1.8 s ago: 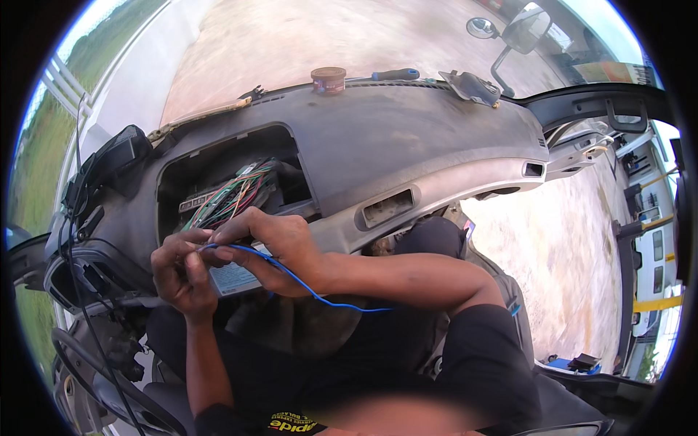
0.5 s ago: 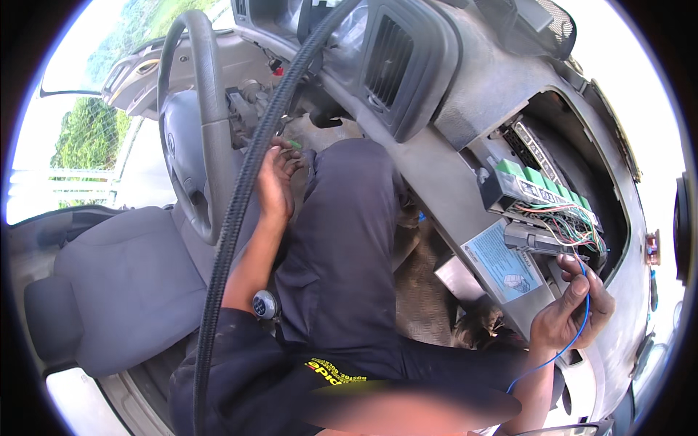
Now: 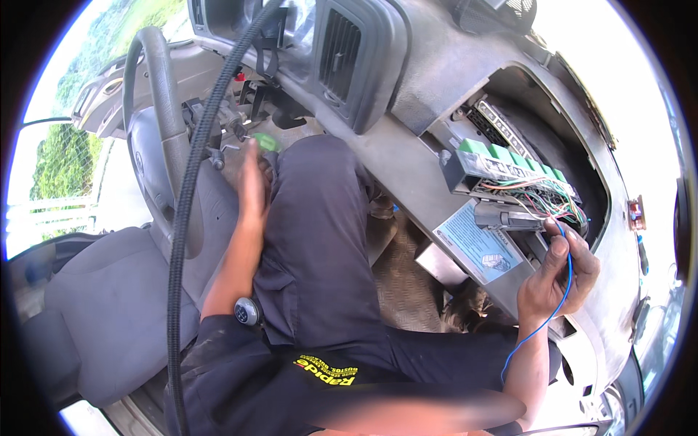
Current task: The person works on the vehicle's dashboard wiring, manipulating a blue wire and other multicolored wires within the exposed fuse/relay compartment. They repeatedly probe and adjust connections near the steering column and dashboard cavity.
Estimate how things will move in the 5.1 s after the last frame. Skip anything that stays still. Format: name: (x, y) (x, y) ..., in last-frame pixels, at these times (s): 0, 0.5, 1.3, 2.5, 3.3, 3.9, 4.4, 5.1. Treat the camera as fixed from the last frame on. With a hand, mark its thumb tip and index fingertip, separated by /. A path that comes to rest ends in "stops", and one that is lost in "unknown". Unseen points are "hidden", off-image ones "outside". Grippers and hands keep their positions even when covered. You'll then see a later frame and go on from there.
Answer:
blue wire: (557, 310) (551, 301) (518, 297) (517, 284) stops
left hand: (251, 139)/(260, 150) (460, 223)/(466, 151) (492, 177)/(504, 149) stops
right hand: (555, 241)/(567, 238) (536, 223)/(551, 225) (508, 218)/(525, 225) (505, 206)/(522, 212) stops

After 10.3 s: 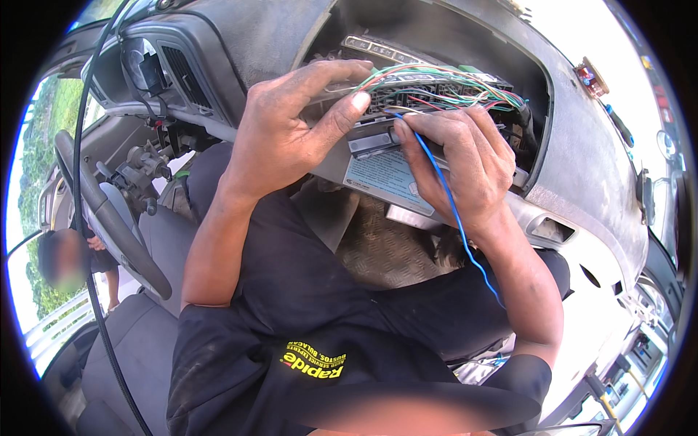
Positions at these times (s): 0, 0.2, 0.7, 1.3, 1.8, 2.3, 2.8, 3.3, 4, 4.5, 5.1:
blue wire: (452, 203) (452, 201) (453, 201) (452, 203) (456, 201) (469, 194) (481, 207) (480, 223) (461, 206) stops
ignition key with green tag: (179, 176) (179, 176) (179, 176) (179, 176) (179, 176) (179, 176) (188, 175) (192, 165) (187, 161) stops
left hand: (370, 104)/(368, 69) (371, 104)/(369, 69) (371, 105)/(369, 72) (371, 105)/(369, 70) (373, 102)/(372, 69) (252, 139)/(258, 110) (175, 169)/(184, 176) (177, 158)/(189, 172) (163, 171)/(182, 167) (159, 173)/(175, 164) (156, 170)/(166, 159)
right hand: (399, 122)/(414, 123) (400, 122)/(414, 120) (400, 123)/(414, 121) (399, 123)/(415, 122) (404, 121)/(415, 118) (420, 124)/(425, 116) (436, 125)/(443, 121) (435, 128)/(441, 124) (406, 119)/(417, 118) stops

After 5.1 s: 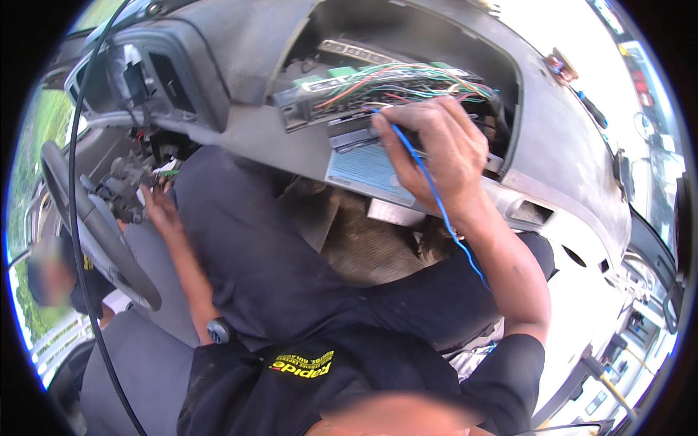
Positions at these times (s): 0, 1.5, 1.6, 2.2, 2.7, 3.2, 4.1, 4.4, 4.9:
blue wire: (434, 192) hidden (412, 211) (410, 214) (436, 207) (449, 195) (477, 186) (477, 190) (454, 188)
ignition key with green tag: (164, 175) hidden hidden hidden hidden (167, 185) (181, 181) (179, 186) (173, 190)
left hand: (139, 186)/(148, 175) (139, 173)/(149, 168) (143, 170)/(153, 167) (140, 171)/(152, 165) (134, 180)/(142, 170) (148, 179)/(157, 174) (159, 178)/(170, 174) stops

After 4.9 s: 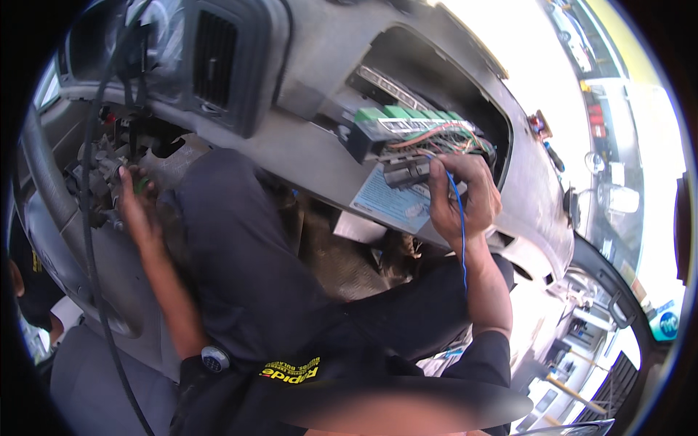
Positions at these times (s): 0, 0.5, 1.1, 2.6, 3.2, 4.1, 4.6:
blue wire: (462, 227) (452, 223) (452, 230) (448, 232) (453, 233) (460, 226) (457, 232)
ignition key with green tag: (138, 185) (130, 176) (126, 175) (127, 173) (134, 182) (143, 180) (144, 183)
left hand: (122, 171)/(134, 166) (112, 167)/(122, 163) (110, 165)/(121, 163) (111, 159)/(121, 162) (121, 160)/(126, 163) (133, 156)/(140, 159) (126, 163)/(137, 161)
right hand: (432, 159)/(444, 159) (418, 156)/(430, 157) (415, 155)/(428, 154) (415, 156)/(426, 157) (416, 156)/(429, 156) (427, 161)/(437, 161) (422, 163)/(434, 162)

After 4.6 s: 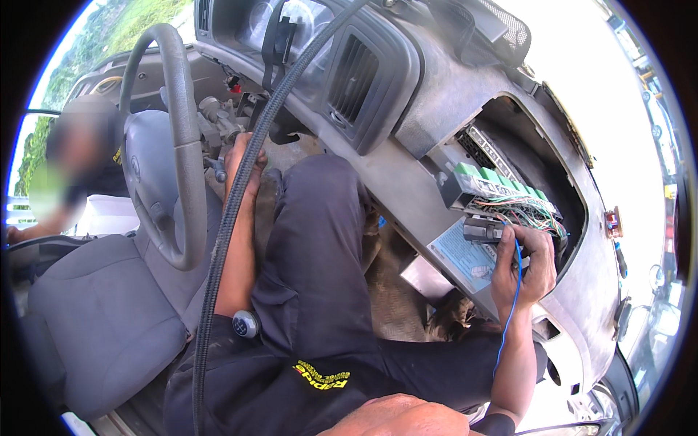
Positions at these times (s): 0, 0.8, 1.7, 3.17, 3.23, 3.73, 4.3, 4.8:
blue wire: (515, 301) (511, 292) (508, 294) (502, 298) (502, 298) (505, 296) (504, 296) (484, 305)
ignition key with green tag: (257, 155) (268, 140) (268, 140) (268, 140) (268, 140) (268, 140) (268, 140) hidden
left hand: (247, 131)/(256, 134) (228, 128)/(234, 130) (228, 127)/(238, 133) (220, 133)/(230, 137) (220, 134)/(230, 136) (224, 131)/(234, 134) (224, 131)/(233, 135) (226, 123)/(234, 119)
right hand: (506, 229)/(516, 230) (501, 222)/(513, 225) (501, 220)/(512, 226) (498, 223)/(508, 226) (496, 223)/(508, 226) (499, 219)/(511, 224) (498, 219)/(510, 224) (488, 216)/(502, 226)

